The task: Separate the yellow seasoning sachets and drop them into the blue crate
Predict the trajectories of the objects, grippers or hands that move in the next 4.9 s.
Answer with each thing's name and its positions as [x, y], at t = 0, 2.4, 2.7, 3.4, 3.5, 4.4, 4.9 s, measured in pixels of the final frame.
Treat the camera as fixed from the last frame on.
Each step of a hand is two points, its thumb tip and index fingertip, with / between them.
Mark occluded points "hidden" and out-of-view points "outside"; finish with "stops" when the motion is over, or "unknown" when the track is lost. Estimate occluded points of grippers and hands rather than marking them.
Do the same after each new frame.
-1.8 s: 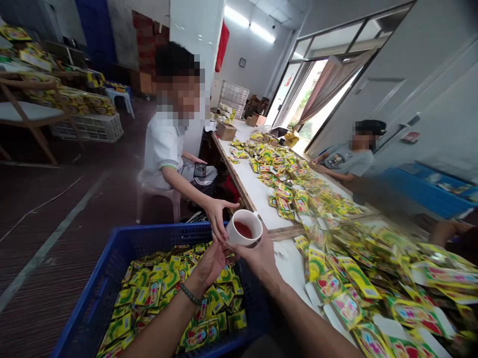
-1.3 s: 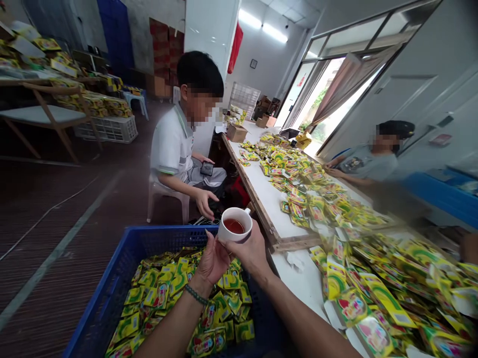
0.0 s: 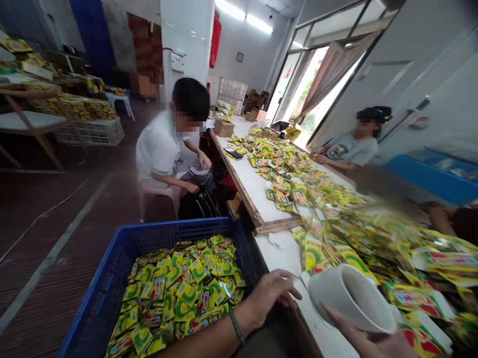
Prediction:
left hand: [293, 279]/[299, 282] outside outside outside outside outside [379, 348]/[403, 333]

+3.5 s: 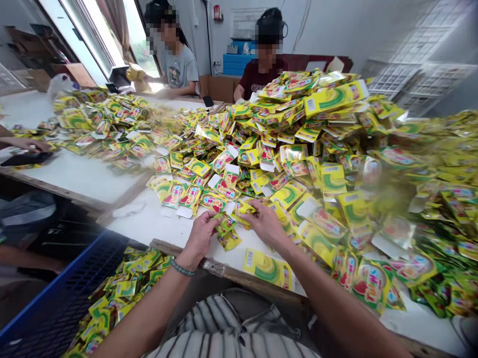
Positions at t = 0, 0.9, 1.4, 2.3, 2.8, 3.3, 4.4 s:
bunch of small yellow-green sachets: [245, 209] [238, 225] [248, 217] [249, 217] [249, 212] hidden [249, 211]
yellow watermelon-print pouch: [214, 202] [214, 202] [218, 201] [230, 236] [229, 234] [230, 238] hidden
left hand: [227, 217]/[220, 216] [240, 223]/[231, 222] [213, 207]/[218, 187] [237, 229]/[232, 225] stops
right hand: [239, 214]/[243, 212] [240, 222]/[241, 213] [250, 212]/[249, 208] [243, 219]/[245, 215] [245, 218]/[247, 211] [238, 224]/[237, 213] [249, 212]/[250, 208]

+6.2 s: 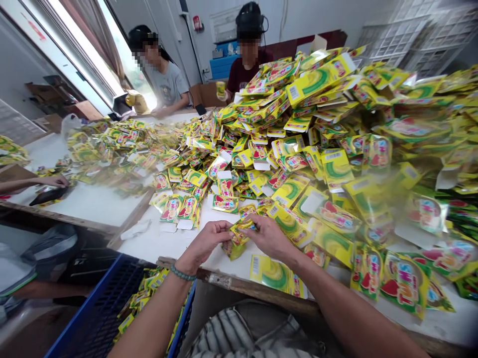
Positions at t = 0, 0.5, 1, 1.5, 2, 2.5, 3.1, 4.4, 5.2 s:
bunch of small yellow-green sachets: [243, 228] [253, 213] [250, 217] [248, 218] [251, 217] [251, 229] [246, 225] [247, 213] [252, 211]
yellow watermelon-print pouch: [225, 204] [225, 211] [223, 219] [213, 219] [226, 239] [231, 248] [229, 244] hidden hidden
left hand: [236, 232]/[236, 230] [221, 218]/[231, 215] [225, 215]/[212, 215] [221, 231]/[209, 219] [229, 232]/[227, 224] [232, 240]/[232, 230] [235, 239]/[231, 227] [180, 151]/[166, 142] [230, 204]/[227, 205]
right hand: [243, 227]/[243, 229] [254, 213]/[259, 215] [252, 214]/[258, 219] [250, 217]/[254, 214] [250, 217]/[253, 214] [247, 224]/[246, 220] [245, 230]/[242, 228] [249, 224]/[242, 212] [252, 211]/[251, 207]

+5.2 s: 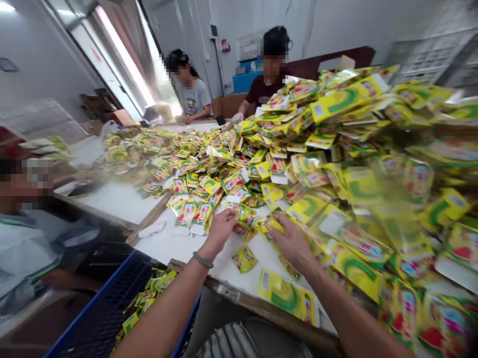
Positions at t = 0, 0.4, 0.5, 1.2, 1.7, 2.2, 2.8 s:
bunch of small yellow-green sachets: [267, 225] [265, 234] [265, 235] [259, 232] [269, 224] [267, 235] [266, 228]
yellow watermelon-print pouch: [232, 204] [232, 204] [232, 204] [230, 211] [244, 240] [246, 248] [248, 253]
small green sachet: [245, 216] [247, 233] [249, 233] hidden hidden hidden hidden
left hand: [246, 215]/[242, 215] [249, 234]/[244, 229] [250, 236]/[246, 230] [238, 214]/[228, 215] [247, 237]/[246, 231] [250, 247]/[247, 241] [253, 247]/[249, 238]
right hand: [268, 224]/[267, 220] [261, 230]/[264, 223] [260, 232]/[262, 226] [261, 231]/[263, 223] [267, 222]/[268, 217] [263, 235]/[260, 230] [259, 239]/[259, 225]

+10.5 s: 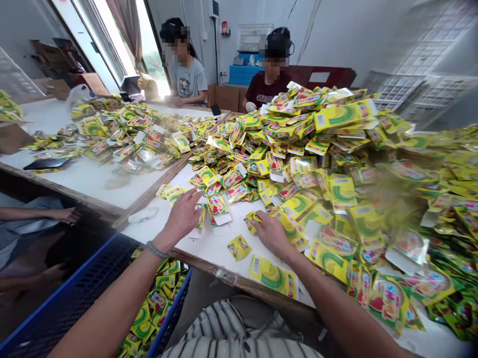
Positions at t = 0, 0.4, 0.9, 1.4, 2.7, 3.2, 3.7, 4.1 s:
bunch of small yellow-green sachets: [254, 221] [257, 227] [256, 220] [251, 229] hidden hidden [265, 217] [258, 228]
yellow watermelon-print pouch: hidden hidden hidden hidden hidden [232, 204] [239, 232] [242, 240]
left hand: [199, 206]/[202, 192] [253, 205]/[254, 203] [245, 199]/[243, 200] [252, 228]/[248, 228] [213, 217]/[223, 202] [234, 220]/[223, 201] [245, 235]/[242, 230] [245, 236]/[244, 232]
right hand: [253, 220]/[253, 220] [257, 228]/[258, 227] [269, 219]/[272, 223] [258, 224]/[261, 230] unknown

